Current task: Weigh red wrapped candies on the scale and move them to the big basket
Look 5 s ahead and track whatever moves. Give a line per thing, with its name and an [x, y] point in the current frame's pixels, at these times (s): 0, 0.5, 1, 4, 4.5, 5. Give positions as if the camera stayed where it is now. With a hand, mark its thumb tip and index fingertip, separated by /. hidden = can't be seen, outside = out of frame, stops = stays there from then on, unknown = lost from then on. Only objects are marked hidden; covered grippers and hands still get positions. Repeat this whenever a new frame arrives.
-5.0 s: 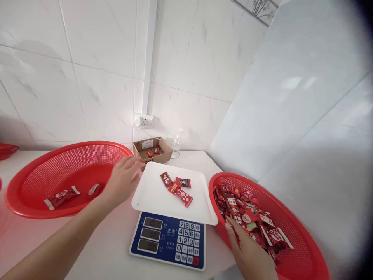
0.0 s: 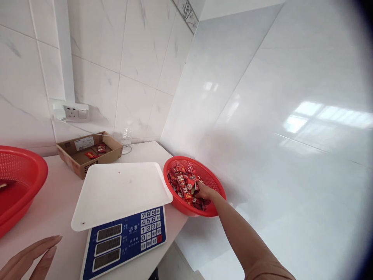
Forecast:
red packet with gold emblem: hidden hidden [155, 171] [125, 192] stops
red and white wrapped candy: hidden [209, 177] [169, 162] [146, 200] stops
handful of red wrapped candies: hidden hidden hidden hidden [186, 178] [173, 166]
right hand: [192, 186]/[193, 184] [207, 184]/[204, 178] [164, 171]/[163, 164] [178, 195]/[171, 187] [184, 173]/[183, 177] [171, 160]/[169, 163]

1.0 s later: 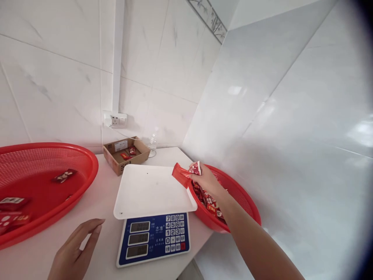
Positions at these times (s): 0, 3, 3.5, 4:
red packet with gold emblem: [181, 175] [153, 191] stops
red and white wrapped candy: [195, 168] [172, 202] stops
handful of red wrapped candies: hidden hidden [211, 187] [198, 173]
right hand: [190, 176]/[189, 170] [202, 204]/[194, 195] [209, 181]/[208, 185] [196, 166]/[194, 169]

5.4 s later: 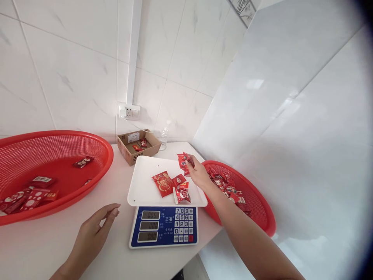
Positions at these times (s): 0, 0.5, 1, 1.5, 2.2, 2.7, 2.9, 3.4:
handful of red wrapped candies: [185, 162] [187, 161] [248, 186] [237, 196] [235, 194] [230, 191] [232, 192] [230, 198]
right hand: [185, 162]/[183, 156] [187, 159]/[184, 157] [242, 183]/[243, 182] [231, 192]/[232, 191] [227, 192]/[229, 189] [239, 190]/[235, 189] [240, 191]/[237, 191] [238, 192]/[233, 197]

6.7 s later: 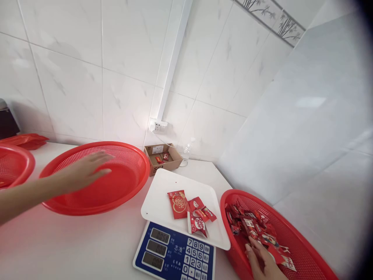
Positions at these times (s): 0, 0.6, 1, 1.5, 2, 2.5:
red packet with gold emblem: [178, 204] [182, 210] [157, 181] [99, 196] stops
red and white wrapped candy: [197, 225] [197, 225] [197, 225] [197, 225] [199, 224] [164, 185]
left hand: [110, 167]/[112, 158] [175, 215]/[192, 204] [151, 187]/[163, 169] [183, 214]/[186, 195] [200, 232]/[208, 224] [161, 193]/[168, 196]

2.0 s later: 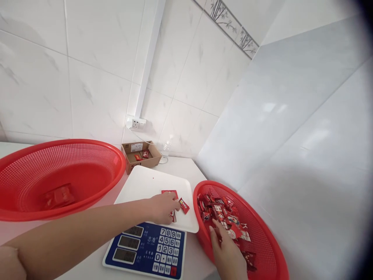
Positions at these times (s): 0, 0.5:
red and white wrapped candy: [173, 215] [138, 181]
left hand: [171, 221]/[179, 214] [132, 189]/[140, 191]

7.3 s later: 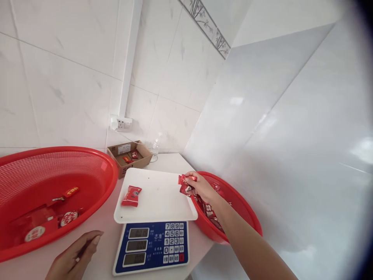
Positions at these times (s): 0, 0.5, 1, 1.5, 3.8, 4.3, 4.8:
puffy red wrapped candy: [132, 196] [132, 196] [132, 196] [147, 201] [151, 200] stops
small bunch of red candy packets: [187, 184] [163, 186] [161, 189] stops
right hand: [185, 178]/[185, 177] [162, 189]/[156, 184] [139, 203]/[138, 186] [149, 207]/[149, 205] [216, 197]/[214, 199] [218, 215]/[215, 214] [207, 196]/[209, 199]

